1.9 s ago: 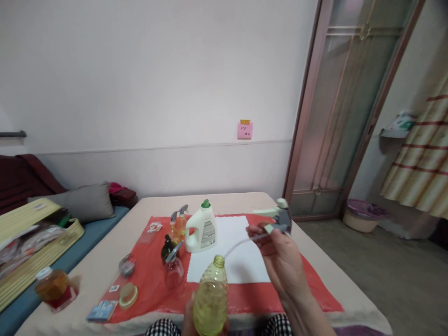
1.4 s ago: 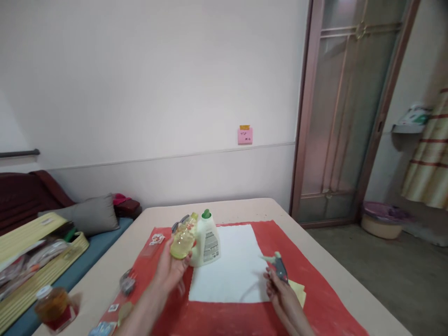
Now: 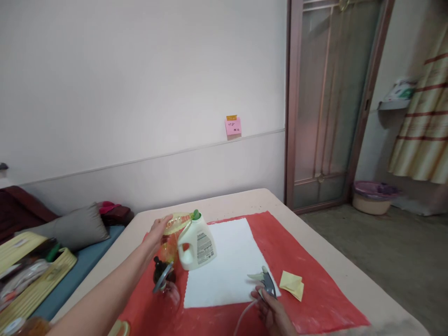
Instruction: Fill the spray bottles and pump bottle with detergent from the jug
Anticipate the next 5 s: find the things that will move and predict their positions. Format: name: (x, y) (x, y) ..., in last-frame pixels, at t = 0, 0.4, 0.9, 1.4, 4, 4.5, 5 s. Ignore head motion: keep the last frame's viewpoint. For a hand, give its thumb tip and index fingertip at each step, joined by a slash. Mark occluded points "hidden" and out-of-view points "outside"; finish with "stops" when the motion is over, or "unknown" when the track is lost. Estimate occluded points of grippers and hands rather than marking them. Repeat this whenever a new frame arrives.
yellow ribbed spray bottle body: (176, 225) (176, 223) (180, 217) (181, 212) (207, 306) (196, 291) (195, 291)
grey and pale green spray head with tube: (267, 281) (267, 281) (267, 281) (267, 281) (203, 274) (189, 264) (187, 266)
right hand: (262, 288)/(257, 287) (262, 288)/(258, 288) (263, 288)/(258, 289) (263, 288)/(259, 289) (203, 287)/(205, 282) (189, 278)/(193, 273) (191, 288)/(194, 268)

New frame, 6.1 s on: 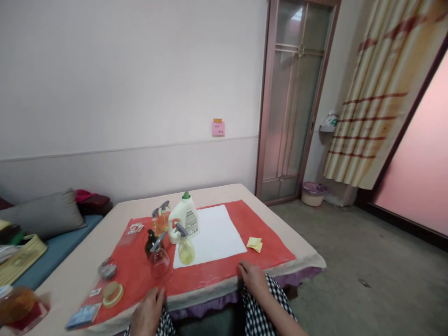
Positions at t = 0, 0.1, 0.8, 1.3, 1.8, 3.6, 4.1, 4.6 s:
grey and pale green spray head with tube: (181, 230) (181, 230) (181, 230) (181, 230) (181, 230) (182, 230) (189, 223) (226, 205)
left hand: (162, 293)/(164, 298) (160, 293)/(162, 301) (160, 293)/(161, 300) (158, 295)/(159, 304) (159, 302)/(166, 296) (189, 247)/(177, 242) (192, 249)/(188, 245) (193, 252)/(185, 242)
right hand: (237, 265)/(239, 266) (236, 266)/(239, 266) (246, 267)/(243, 269) (244, 266)/(242, 271) (239, 268)/(239, 276) (188, 244)/(189, 234) (186, 234)/(188, 231) (223, 211)/(225, 215)

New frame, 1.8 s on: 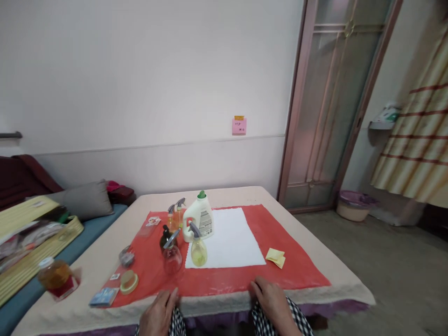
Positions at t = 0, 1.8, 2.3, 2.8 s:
grey and pale green spray head with tube: (194, 230) (195, 230) (202, 223) (243, 208)
left hand: (168, 300)/(176, 295) (202, 248)/(189, 241) (204, 250)/(200, 245) (205, 253)/(198, 242)
right hand: (254, 281)/(254, 290) (200, 245)/(202, 235) (199, 235)/(201, 231) (240, 215)/(241, 219)

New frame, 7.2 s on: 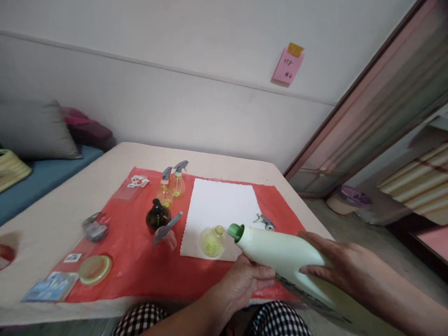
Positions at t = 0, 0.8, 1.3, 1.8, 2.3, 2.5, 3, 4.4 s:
pale green detergent jug: (298, 264) (289, 260) (286, 257) stops
left hand: (277, 275)/(270, 249) (266, 264)/(265, 245) (265, 261)/(262, 235) (264, 260)/(264, 242) (265, 261)/(261, 237) stops
right hand: (304, 262)/(294, 239) (297, 254)/(284, 232) (295, 251)/(281, 231) stops

